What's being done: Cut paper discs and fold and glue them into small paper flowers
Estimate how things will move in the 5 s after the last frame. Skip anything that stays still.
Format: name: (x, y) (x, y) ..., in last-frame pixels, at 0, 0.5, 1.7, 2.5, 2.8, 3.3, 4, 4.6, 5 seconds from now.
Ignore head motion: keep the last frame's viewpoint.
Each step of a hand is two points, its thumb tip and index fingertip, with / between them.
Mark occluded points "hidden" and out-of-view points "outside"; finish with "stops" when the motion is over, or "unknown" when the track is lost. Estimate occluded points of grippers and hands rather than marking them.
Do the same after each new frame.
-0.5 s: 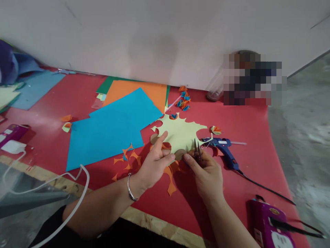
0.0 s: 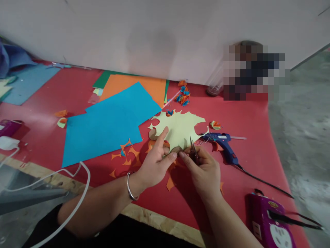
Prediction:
small scissors: (194, 152) (199, 149) (200, 148) (196, 149) (196, 149) (194, 150) (199, 149) (200, 150) (197, 150)
brown cardboard disc: (176, 152) (178, 151) (178, 153) (173, 155) (174, 156) (173, 158) (176, 158) stops
left hand: (177, 153)/(166, 128) (181, 153)/(164, 125) (179, 146)/(172, 154) (185, 148)/(172, 157) (182, 147)/(167, 156) (178, 149)/(165, 154) (187, 161)/(168, 155) (186, 160)/(165, 154) (188, 156)/(168, 153)
right hand: (177, 150)/(183, 156) (181, 151)/(186, 151) (182, 149)/(188, 153) (175, 153)/(181, 146) (175, 152)/(181, 144) (174, 154)/(182, 151) (181, 150)/(185, 150) (181, 151)/(187, 154) (180, 151)/(186, 155)

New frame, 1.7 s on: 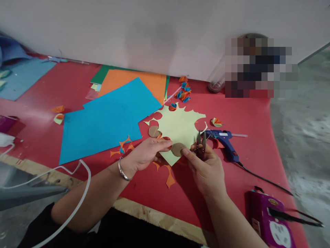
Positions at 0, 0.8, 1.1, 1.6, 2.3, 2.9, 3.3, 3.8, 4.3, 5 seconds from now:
brown cardboard disc: (178, 149) (173, 152) (174, 153) (173, 155) (176, 155) (175, 155) (176, 153) (178, 151) stops
left hand: (179, 143)/(172, 151) (185, 145)/(172, 154) (183, 144)/(167, 153) (178, 146)/(165, 151) (187, 158)/(168, 152) (186, 157)/(164, 151) (189, 153)/(168, 150) (188, 151)/(165, 157) (188, 148)/(175, 158) (186, 146)/(168, 157)
right hand: (183, 146)/(189, 150) (175, 150)/(181, 143) (175, 149)/(181, 141) (174, 151)/(182, 148) (182, 147)/(186, 147) (182, 148)/(188, 151) (181, 147)/(186, 152) (179, 149)/(184, 154) stops

